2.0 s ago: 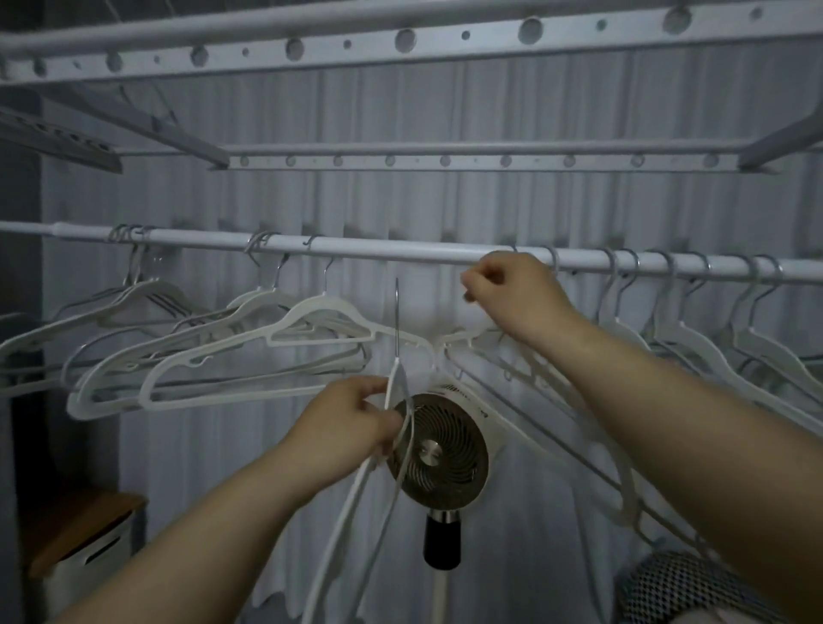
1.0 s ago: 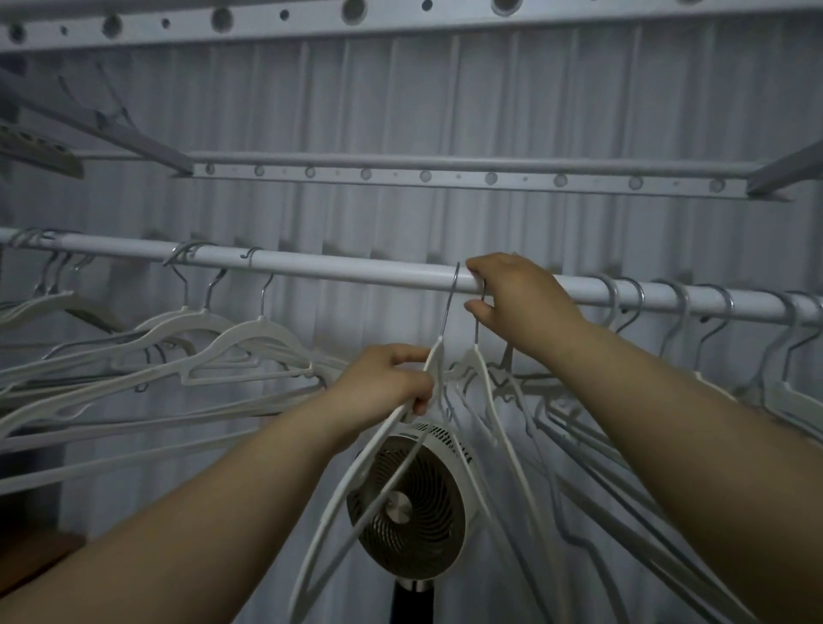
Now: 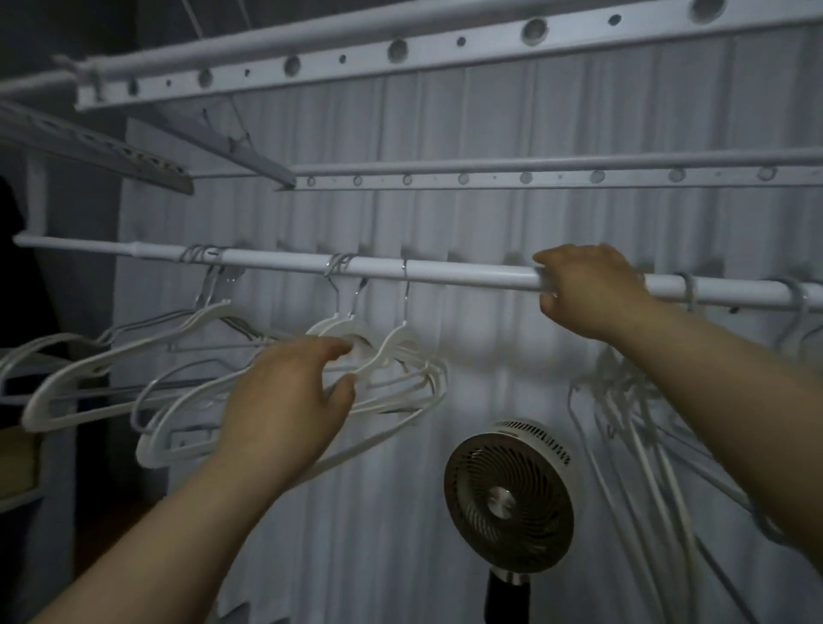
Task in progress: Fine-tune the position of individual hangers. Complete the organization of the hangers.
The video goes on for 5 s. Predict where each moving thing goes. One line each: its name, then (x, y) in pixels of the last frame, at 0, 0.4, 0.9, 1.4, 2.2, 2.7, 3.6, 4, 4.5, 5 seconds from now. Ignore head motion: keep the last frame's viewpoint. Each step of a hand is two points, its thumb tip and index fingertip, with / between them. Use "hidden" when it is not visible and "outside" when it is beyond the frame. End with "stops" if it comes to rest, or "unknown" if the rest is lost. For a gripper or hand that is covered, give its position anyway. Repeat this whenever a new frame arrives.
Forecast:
white plastic hanger: (366, 405) (348, 410) (379, 386) (401, 456) (435, 575) (410, 618) (394, 484) (437, 426) (531, 432) (564, 473)
left hand: (351, 362)/(351, 324) (315, 407)/(329, 415) (332, 373)/(348, 378) (339, 431)/(355, 441) (259, 501)/(265, 509) (377, 534)/(389, 549) (419, 431)/(432, 439) (482, 359)/(489, 371) (562, 371)/(573, 368) (552, 375)/(557, 365)
right hand: (538, 290)/(531, 259) (544, 298)/(541, 265) (544, 303)/(542, 261) (519, 309)/(512, 268) (446, 350)/(463, 397) (438, 385)/(431, 415) (554, 295)/(552, 291) (606, 292)/(609, 277) (607, 299)/(611, 271) (594, 308)/(602, 255)

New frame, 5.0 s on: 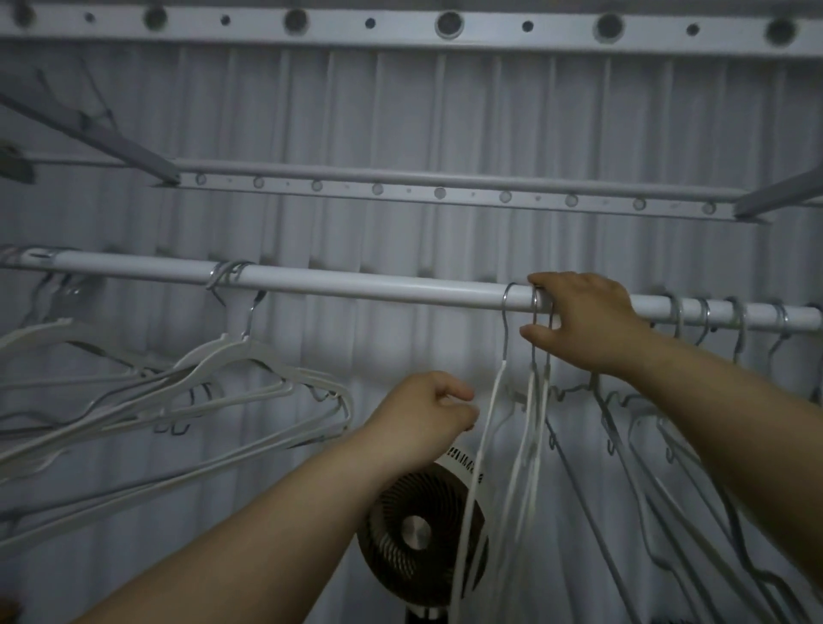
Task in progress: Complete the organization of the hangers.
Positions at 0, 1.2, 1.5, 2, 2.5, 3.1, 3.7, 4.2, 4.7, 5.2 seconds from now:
white plastic hanger: (180, 412) (215, 418) (219, 414) (297, 408) (314, 516) outside outside outside (329, 469) (374, 491)
left hand: (475, 397)/(479, 385) (133, 454)/(122, 413) (122, 478)/(95, 451) (246, 364)/(233, 368) (206, 465)/(183, 495) (88, 554)/(107, 506) outside/(263, 591) (259, 526)/(284, 521) (364, 389)/(379, 387) (421, 400)/(429, 402)
right hand: (514, 323)/(519, 269) (403, 316)/(411, 269) (404, 317)/(412, 270) (398, 318)/(400, 265) (354, 362)/(353, 338) (269, 400)/(294, 426) (267, 370)/(254, 411) (365, 318)/(380, 365) (495, 318)/(489, 274) (491, 322)/(487, 272)

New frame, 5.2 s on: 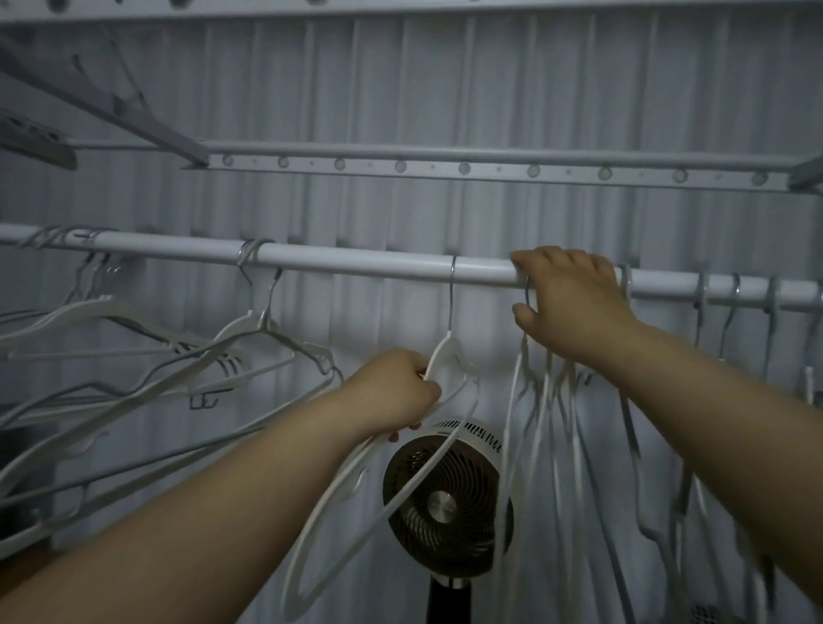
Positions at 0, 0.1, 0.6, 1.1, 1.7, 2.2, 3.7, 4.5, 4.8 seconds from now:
white plastic hanger: (392, 463) (389, 458) (409, 459) stops
metal wire hanger: (193, 412) (193, 412) (193, 412) (190, 395) (247, 410) (307, 399) outside outside (180, 623)
left hand: (438, 377)/(447, 379) (439, 368)/(431, 360) (220, 323)/(222, 286) (117, 353)/(125, 353) (198, 374)/(210, 380) (267, 373)/(268, 402) outside outside (147, 623)/(194, 506)
right hand: (510, 300)/(507, 249) (498, 296)/(499, 243) (350, 264)/(357, 220) (350, 287)/(363, 244) (383, 288)/(388, 244) (454, 294)/(424, 244) (220, 435)/(237, 456) (207, 398)/(183, 414) (256, 349)/(239, 363)

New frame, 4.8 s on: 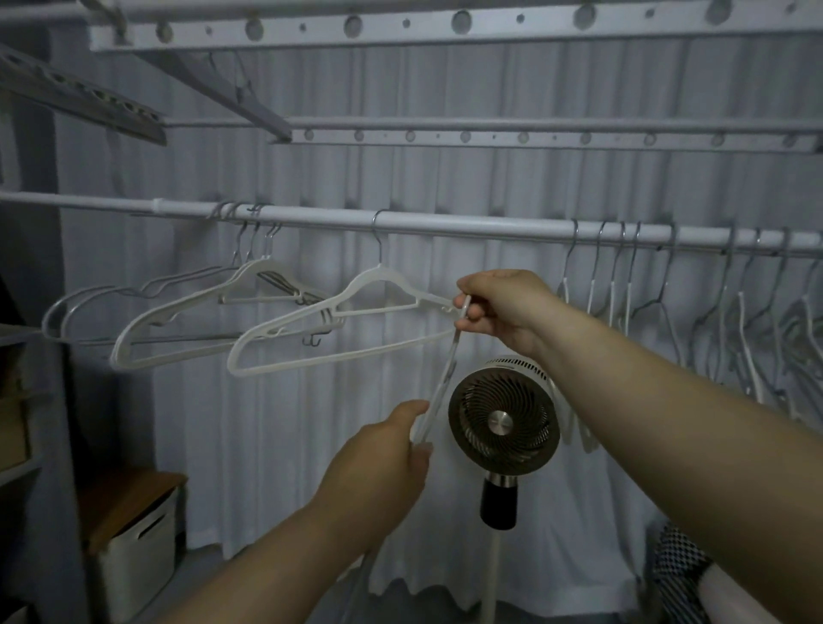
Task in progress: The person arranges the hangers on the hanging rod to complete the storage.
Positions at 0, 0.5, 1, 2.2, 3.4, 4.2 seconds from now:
metal wire hanger: (418, 437) (440, 388) (505, 379) (526, 371) (526, 371) hidden
white plastic hanger: (354, 319) (354, 319) (354, 319) (354, 319) (452, 354) (399, 354)
left hand: (432, 420)/(429, 372) (450, 341)/(451, 314) (509, 299)/(514, 277) (517, 298)/(522, 293) (443, 345)/(460, 335) (198, 355)/(199, 320)
right hand: (454, 284)/(458, 290) (516, 239)/(510, 221) (566, 247)/(563, 216) (555, 244)/(552, 209) (468, 213)/(470, 184) (387, 246)/(391, 210)

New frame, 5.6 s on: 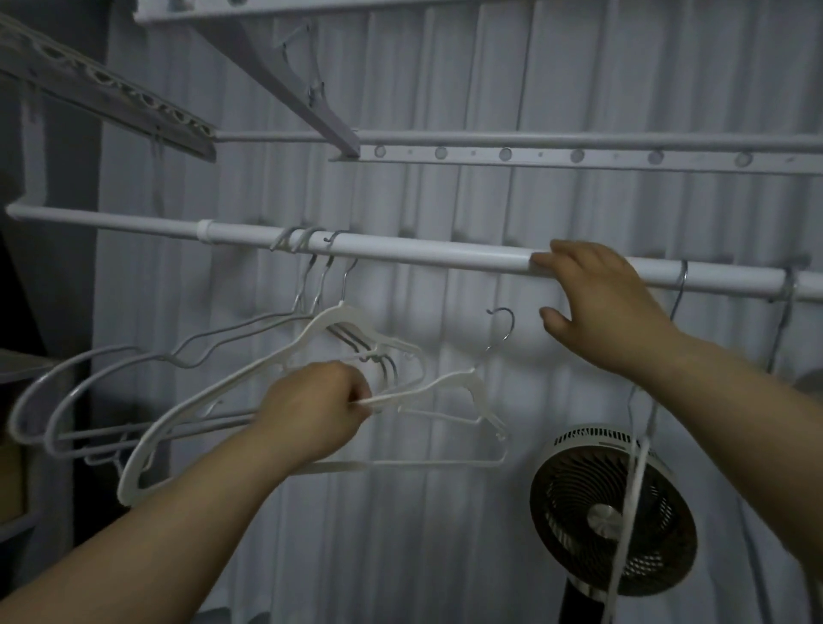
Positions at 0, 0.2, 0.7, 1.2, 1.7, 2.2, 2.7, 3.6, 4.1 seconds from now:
white plastic hanger: (418, 425) (435, 468) (487, 540) (505, 477) (429, 457) (433, 419) (445, 433) (456, 443) (456, 443)
white plastic hanger: (283, 392) (283, 392) (283, 392) (283, 392) (283, 392) (283, 392) (283, 392) (312, 375) (377, 375)
left hand: (375, 387)/(375, 398) (357, 446)/(342, 467) (335, 456)/(346, 449) (495, 420)/(499, 436) (438, 411)/(460, 399) (447, 341)/(459, 343) (457, 363)/(466, 373) (257, 346)/(257, 353) (327, 332)/(323, 342)
right hand: (538, 308)/(531, 254) (511, 314)/(508, 289) (478, 336)/(514, 363) (489, 290)/(505, 314) (466, 249)/(463, 282) (510, 273)/(506, 233) (512, 278)/(510, 236) (454, 274)/(448, 234) (491, 278)/(483, 237)

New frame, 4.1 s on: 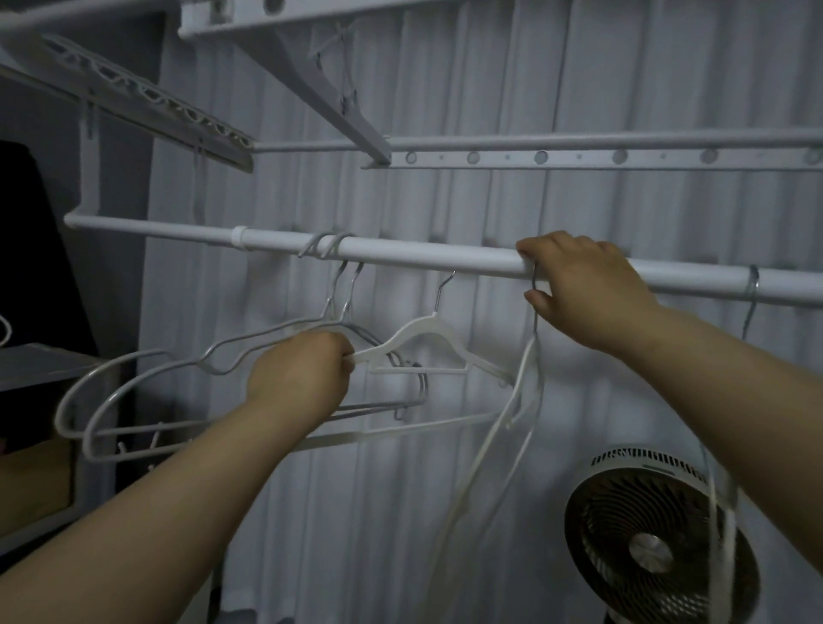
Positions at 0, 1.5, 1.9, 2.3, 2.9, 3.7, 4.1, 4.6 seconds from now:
white plastic hanger: (399, 386) outside outside outside (403, 427) (452, 467) (504, 457) (504, 457)
metal wire hanger: (270, 386) (270, 386) (270, 386) (270, 386) (270, 386) (270, 386) (270, 386) (310, 384)
left hand: (349, 340)/(346, 349) outside outside (235, 576)/(273, 550) (426, 344)/(432, 343) (483, 366)/(471, 365) (302, 362)/(286, 318) (225, 394)/(217, 389)
right hand: (521, 285)/(512, 243) (209, 498)/(192, 519) (265, 414)/(236, 449) (370, 347)/(358, 367) (556, 279)/(531, 236) (540, 274)/(529, 242) (475, 273)/(468, 237) (494, 261)/(485, 246)

